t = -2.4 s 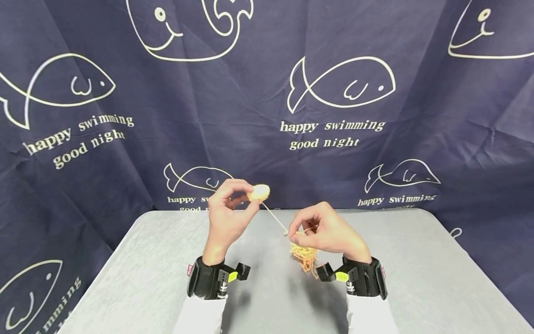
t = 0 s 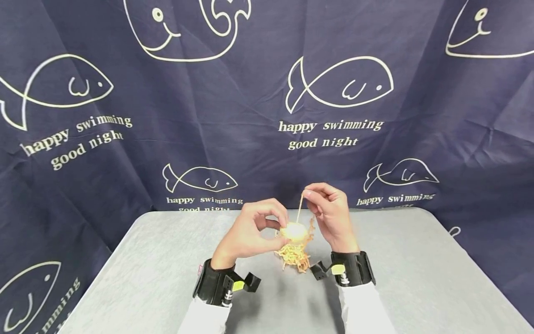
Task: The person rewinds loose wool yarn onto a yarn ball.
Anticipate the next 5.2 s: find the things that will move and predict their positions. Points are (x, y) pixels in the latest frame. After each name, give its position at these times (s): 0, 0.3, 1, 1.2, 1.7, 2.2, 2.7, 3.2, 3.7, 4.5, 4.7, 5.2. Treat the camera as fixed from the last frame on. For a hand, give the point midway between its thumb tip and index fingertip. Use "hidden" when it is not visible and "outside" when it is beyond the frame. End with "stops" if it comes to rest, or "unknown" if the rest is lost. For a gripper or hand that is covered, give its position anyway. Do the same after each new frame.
small yellow yarn ball: (294, 232) (270, 195) (281, 208) (260, 187) (277, 235) (262, 186) (281, 239) (255, 186) (284, 246) (285, 246) (283, 219) (277, 228)
left hand: (282, 234) (263, 205) (270, 215) (255, 197) (270, 237) (257, 198) (270, 240) (250, 196) (271, 243) (274, 244) (272, 221) (269, 230)
right hand: (302, 194) (280, 221) (289, 206) (278, 220) (296, 206) (277, 222) (300, 196) (279, 234) (299, 197) (301, 196) (282, 214) (301, 204)

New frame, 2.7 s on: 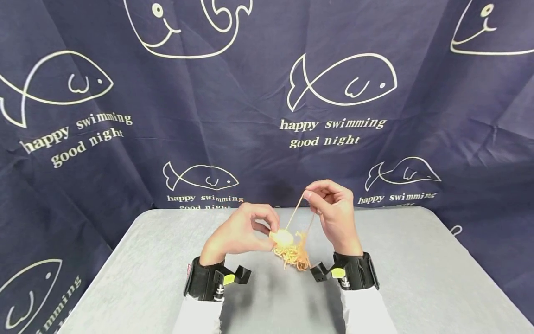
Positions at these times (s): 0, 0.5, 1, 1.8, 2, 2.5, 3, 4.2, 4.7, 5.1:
small yellow yarn ball: (282, 238) (256, 185) (286, 246) (286, 246) (284, 218) (278, 227) (257, 186) (264, 204) (281, 250) (252, 185)
left hand: (271, 239) (251, 195) (272, 243) (276, 243) (273, 220) (270, 229) (253, 197) (258, 210) (267, 248) (246, 195)
right hand: (301, 195) (280, 233) (300, 196) (302, 195) (284, 213) (303, 204) (280, 232) (283, 226) (310, 191) (283, 232)

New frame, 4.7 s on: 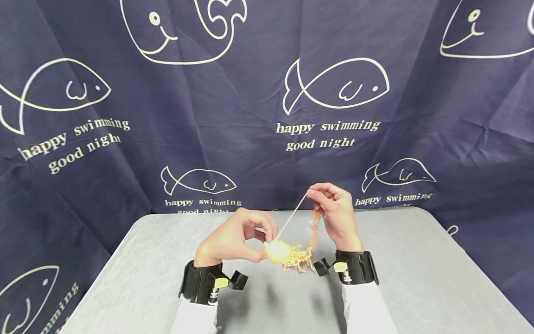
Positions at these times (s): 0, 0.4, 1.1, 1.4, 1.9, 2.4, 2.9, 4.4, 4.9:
small yellow yarn ball: (278, 251) (249, 187) (280, 250) (270, 215) (253, 195) (252, 194) (254, 194) (260, 194) (256, 191)
left hand: (265, 249) (243, 197) (268, 249) (258, 221) (243, 204) (242, 197) (251, 193) (258, 195) (253, 193)
right hand: (307, 193) (280, 234) (305, 194) (290, 209) (286, 214) (288, 214) (292, 222) (274, 214) (277, 228)

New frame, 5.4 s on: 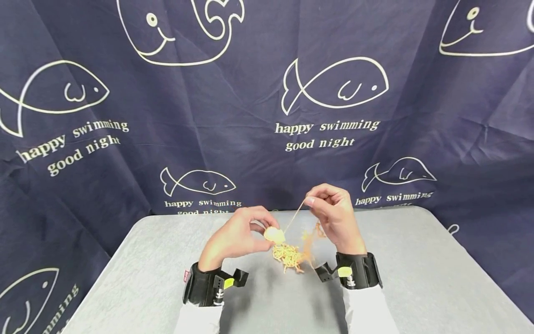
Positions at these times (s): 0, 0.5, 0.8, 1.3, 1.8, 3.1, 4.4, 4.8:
small yellow yarn ball: (275, 236) (267, 216) (245, 185) (268, 237) (262, 213) (257, 233) (267, 220) (279, 255)
left hand: (272, 239) (262, 218) (239, 189) (265, 240) (256, 215) (255, 238) (265, 222) (274, 258)
right hand: (304, 201) (282, 217) (277, 231) (306, 200) (280, 220) (302, 199) (291, 220) (299, 198)

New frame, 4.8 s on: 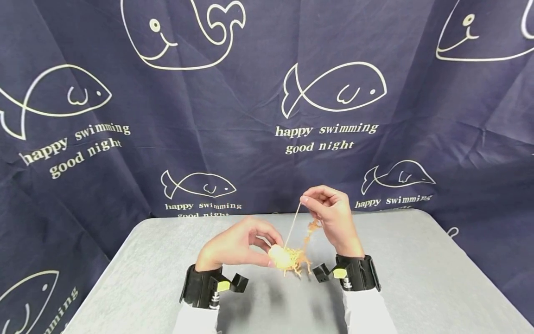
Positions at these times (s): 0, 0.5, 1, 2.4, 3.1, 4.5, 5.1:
small yellow yarn ball: (279, 256) (253, 192) (266, 220) (269, 213) (283, 244) (285, 246) (268, 212)
left hand: (275, 259) (246, 195) (264, 223) (267, 216) (275, 245) (277, 248) (265, 216)
right hand: (300, 200) (277, 227) (291, 215) (287, 222) (300, 196) (289, 211) (284, 222)

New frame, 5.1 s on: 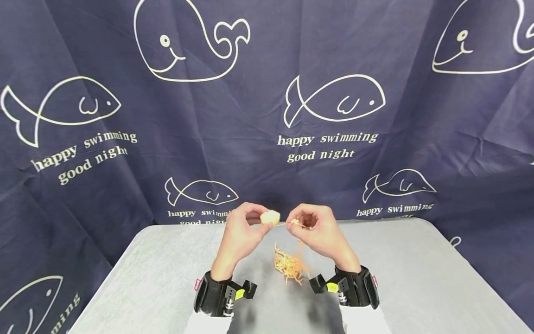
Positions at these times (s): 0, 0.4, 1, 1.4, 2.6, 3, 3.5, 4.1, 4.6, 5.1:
small yellow yarn ball: (270, 218) (278, 256) (269, 207) (273, 231) (266, 209) (277, 242) (274, 219) (265, 205) (262, 200) (284, 243)
tangle of loose yellow-orange yarn: (290, 265) (293, 266) (290, 267) (290, 265) (290, 265) (290, 265) (291, 266) (291, 265) (289, 264) (313, 291)
left hand: (267, 222) (274, 259) (265, 213) (270, 235) (263, 213) (274, 244) (266, 223) (255, 205) (258, 204) (277, 246)
right hand: (286, 227) (300, 206) (279, 238) (287, 219) (283, 228) (301, 204) (286, 217) (281, 222) (277, 230) (307, 206)

